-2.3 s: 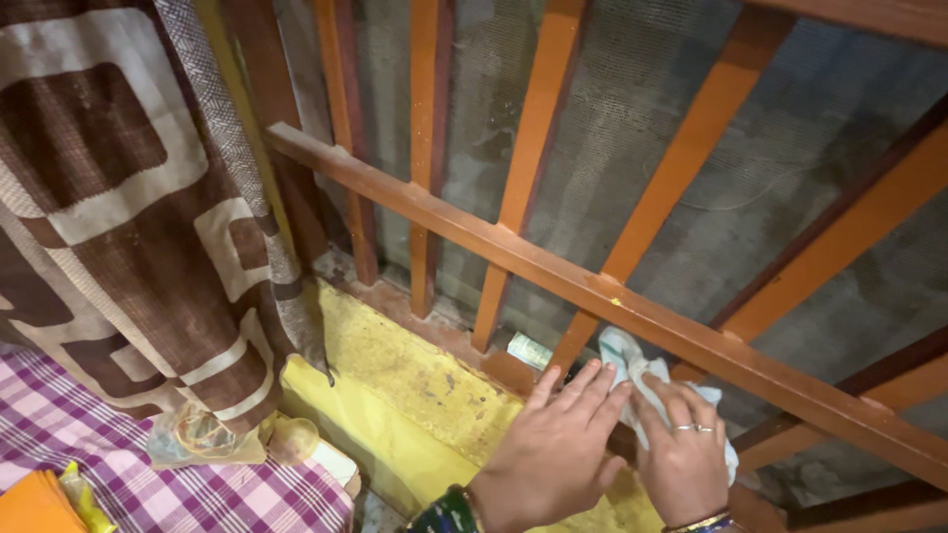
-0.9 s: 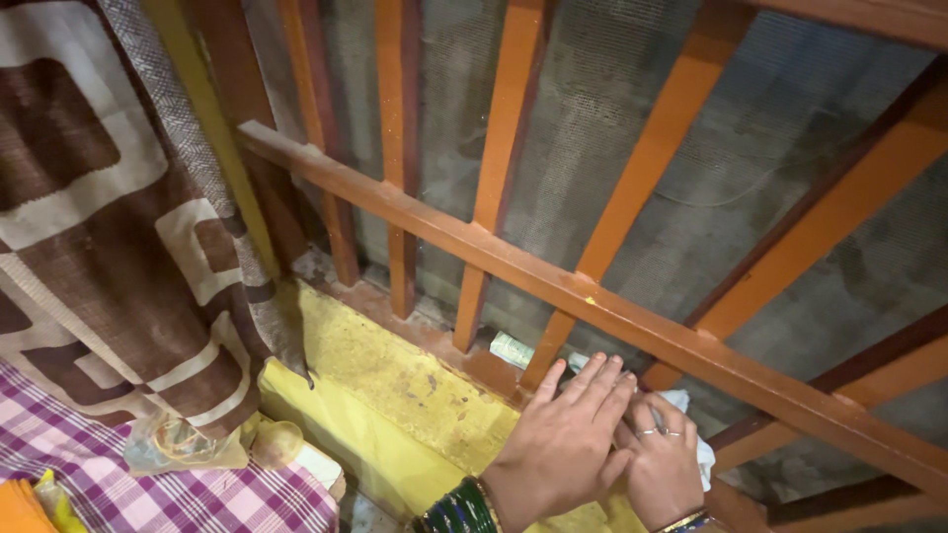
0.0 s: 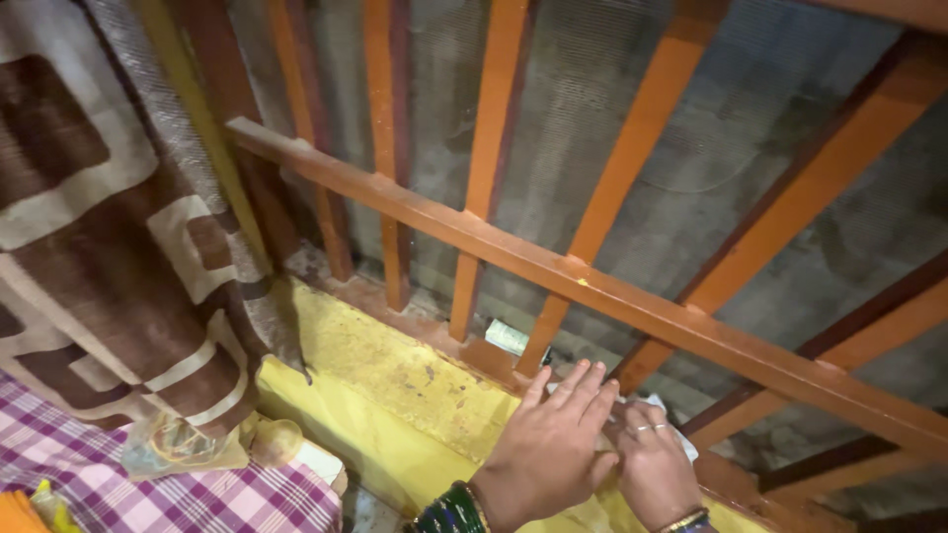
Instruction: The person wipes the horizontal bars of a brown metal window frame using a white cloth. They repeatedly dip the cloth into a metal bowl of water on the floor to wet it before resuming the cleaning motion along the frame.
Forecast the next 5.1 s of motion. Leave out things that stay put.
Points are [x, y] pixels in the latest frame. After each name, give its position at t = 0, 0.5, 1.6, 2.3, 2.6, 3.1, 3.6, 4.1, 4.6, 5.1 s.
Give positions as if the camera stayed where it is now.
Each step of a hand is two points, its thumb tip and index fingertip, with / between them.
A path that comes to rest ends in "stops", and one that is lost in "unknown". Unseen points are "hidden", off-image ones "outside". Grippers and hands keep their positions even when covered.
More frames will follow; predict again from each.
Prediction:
white cloth with green stripe: [661, 416] [699, 415] [712, 415] [702, 438] [715, 400] [721, 438] [744, 466] [730, 461] [760, 452] [780, 448]
left hand: [610, 463]/[609, 381] [673, 486]/[668, 404] [687, 492]/[686, 407] [677, 493]/[673, 409] [694, 493]/[692, 410] [704, 491]/[705, 408] [685, 487]/[687, 410] [684, 496]/[686, 420] [717, 515]/[722, 435] [730, 526]/[734, 441]
right hand: [614, 455]/[602, 419] [721, 463]/[698, 414] [720, 454]/[700, 410] [727, 475]/[699, 432] [751, 445]/[736, 388] [715, 480]/[703, 434] [682, 490]/[672, 442] [685, 498]/[683, 452] [778, 490]/[774, 443] [795, 499]/[798, 441]

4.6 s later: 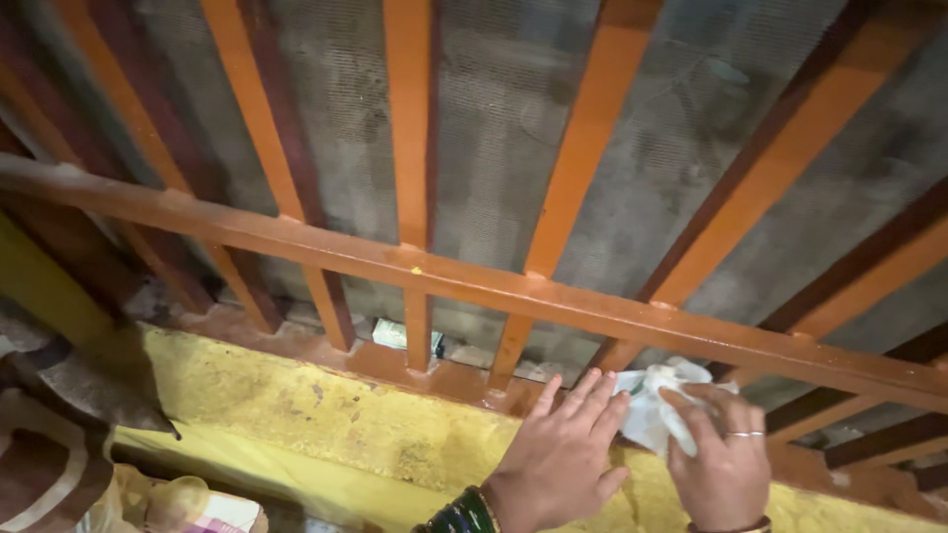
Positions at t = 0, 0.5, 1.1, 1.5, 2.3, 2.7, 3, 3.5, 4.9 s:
white cloth with green stripe: [658, 401] [679, 392] [683, 435] [669, 401] [663, 426] [664, 431] [704, 429] [780, 409] [734, 423]
left hand: [623, 474]/[620, 395] [636, 481]/[631, 398] [634, 501]/[636, 412] [644, 482]/[641, 394] [632, 496]/[627, 407] [642, 499]/[638, 410] [663, 510]/[664, 421] [712, 508]/[715, 414] [703, 512]/[704, 419]
right hand: [679, 434]/[666, 391] [699, 437]/[691, 382] [647, 467]/[643, 426] [693, 434]/[676, 383] [651, 460]/[634, 414] [658, 467]/[643, 430] [721, 461]/[706, 414] [805, 439]/[801, 396] [759, 462]/[753, 408]

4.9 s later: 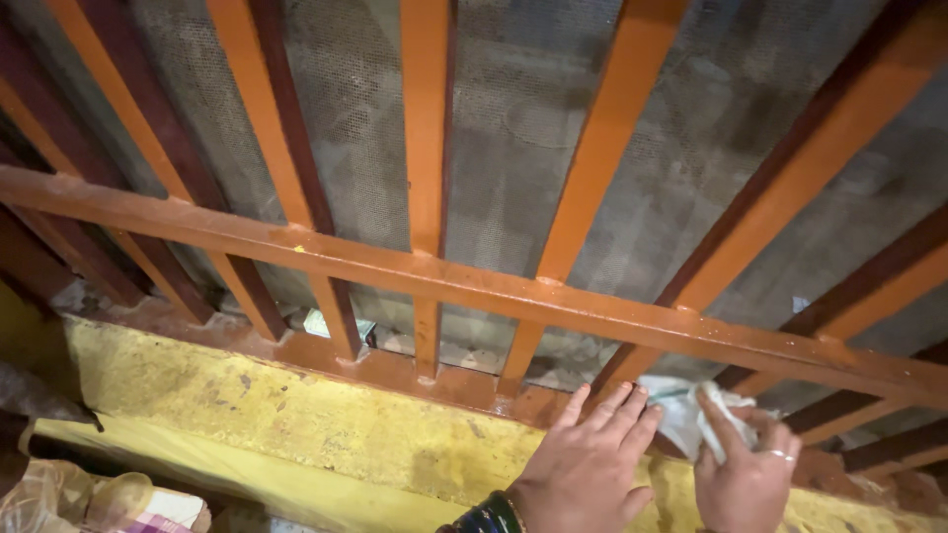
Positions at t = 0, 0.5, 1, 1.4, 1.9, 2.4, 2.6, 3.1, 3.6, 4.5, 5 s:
white cloth with green stripe: [689, 412] [708, 385] [691, 431] [706, 410] [750, 401] [743, 399] [724, 412] [727, 438] [818, 427] [814, 462] [803, 456]
left hand: [649, 496]/[652, 405] [659, 497]/[659, 402] [656, 496]/[656, 408] [660, 495]/[666, 401] [676, 502]/[689, 409] [683, 497]/[697, 406] [677, 494]/[689, 407] [709, 512]/[714, 423] outside/[768, 446] outside/[794, 454] outside/[776, 457]
right hand: [712, 449]/[705, 396] [727, 411]/[731, 368] [690, 459]/[685, 412] [726, 439]/[724, 393] [779, 418]/[780, 386] [763, 417]/[761, 372] [726, 441]/[727, 393] [723, 474]/[722, 436] [838, 458]/[844, 406] [809, 485]/[809, 441] [822, 481]/[820, 436]

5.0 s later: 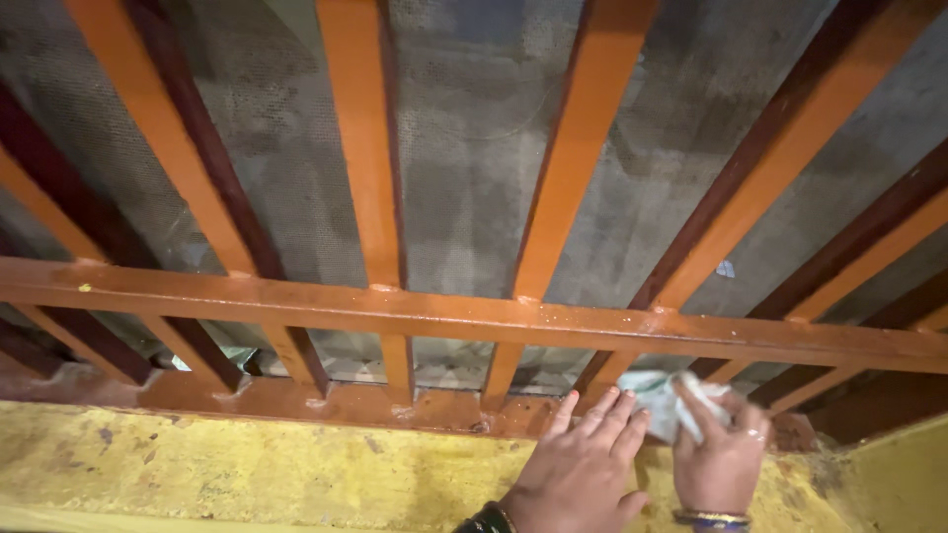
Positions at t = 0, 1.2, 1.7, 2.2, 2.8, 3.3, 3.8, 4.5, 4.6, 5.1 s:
white cloth with green stripe: [671, 403] [674, 426] [751, 419] [750, 407] [763, 403] [739, 429] [746, 400] [755, 413] [781, 422] [837, 392]
left hand: [640, 502]/[638, 409] [658, 505]/[656, 415] [708, 505]/[712, 414] [712, 509]/[715, 417] [713, 512]/[724, 424] [723, 515]/[730, 424] [721, 515]/[731, 423] outside/[738, 431] outside/[756, 430] [738, 515]/[760, 390]
right hand: [689, 422]/[682, 382] [667, 445]/[662, 415] [757, 442]/[765, 400] [763, 427]/[768, 389] [773, 416]/[783, 380] [714, 440]/[725, 412] [754, 417]/[770, 382] [748, 433]/[771, 400] [764, 436]/[792, 412] [832, 427]/[853, 380]

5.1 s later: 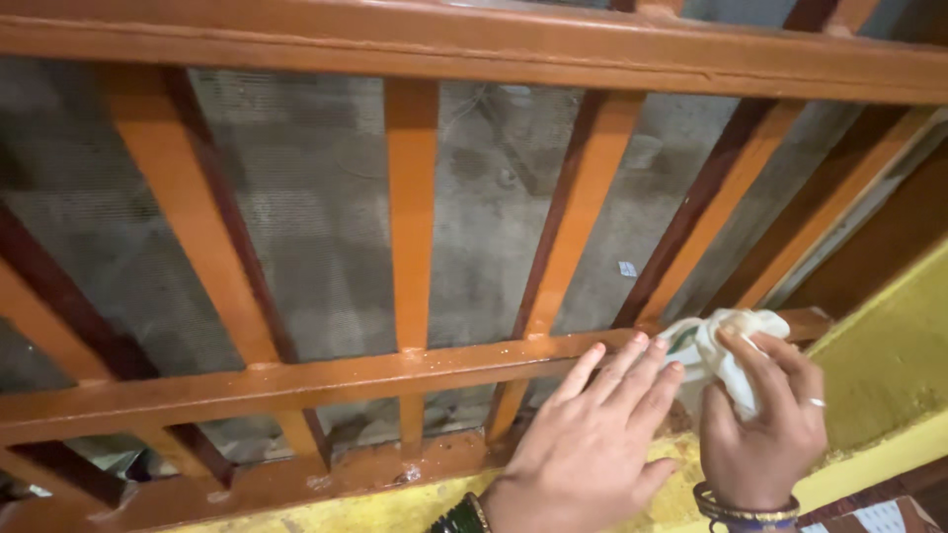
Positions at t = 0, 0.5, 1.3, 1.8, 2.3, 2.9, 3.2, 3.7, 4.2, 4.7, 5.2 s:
white cloth with green stripe: [723, 352] [659, 345] [604, 365] [634, 356] [593, 363] [675, 339] [713, 344] [672, 347] [705, 341] [734, 330] [738, 327]
left hand: [675, 467]/[670, 363] [596, 451]/[584, 346] [574, 453]/[556, 349] [579, 461]/[549, 349] [574, 449]/[541, 343] [661, 466]/[657, 353] [669, 452]/[667, 346] [661, 446]/[650, 343] [660, 456]/[653, 351] stops
right hand: [726, 380]/[730, 340] [649, 367]/[645, 323] [612, 389]/[603, 345] [605, 386]/[630, 342] [582, 415]/[568, 354] [649, 385]/[655, 342] [710, 379]/[703, 335] [647, 400]/[652, 345] [707, 372]/[694, 328] [737, 353]/[729, 316] [723, 348]/[726, 312]

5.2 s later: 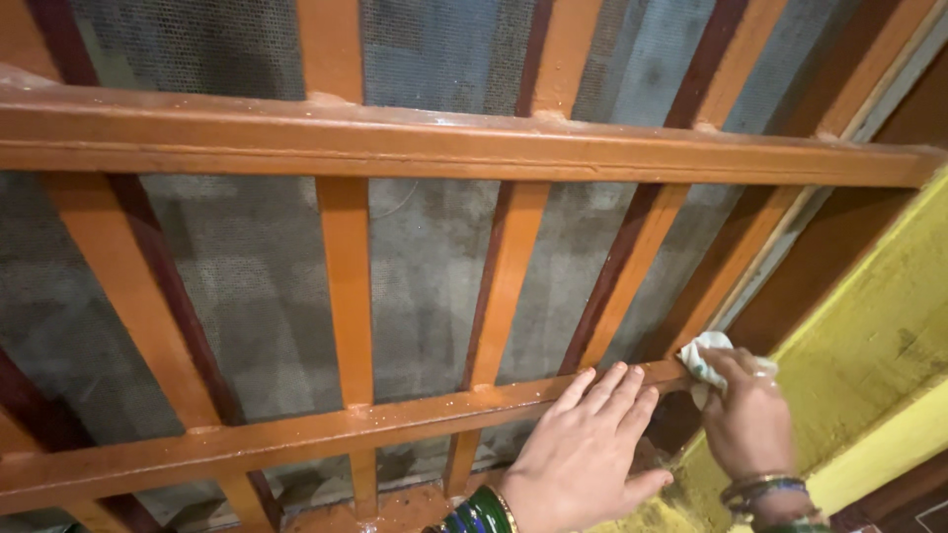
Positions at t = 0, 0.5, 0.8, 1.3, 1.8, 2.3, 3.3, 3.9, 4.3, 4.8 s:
white cloth with green stripe: [714, 363] [718, 357] [720, 347] [693, 376] [652, 357] [722, 280] [684, 314] [662, 338] [665, 298] [641, 288]
left hand: [664, 481]/[646, 384] [661, 481]/[643, 389] [662, 482]/[642, 388] [662, 482]/[640, 387] [635, 482]/[616, 385] [633, 469]/[614, 371] [644, 450]/[631, 352] [605, 453]/[589, 351] [608, 433]/[578, 323] [605, 440]/[582, 338]
right hand: [704, 383]/[703, 351] [707, 384]/[701, 347] [705, 374]/[706, 340] [694, 380]/[708, 357] [653, 380]/[650, 345] [732, 306]/[724, 273] [689, 341]/[683, 301] [671, 361]/[663, 323] [651, 307]/[673, 301] [628, 307]/[633, 273]

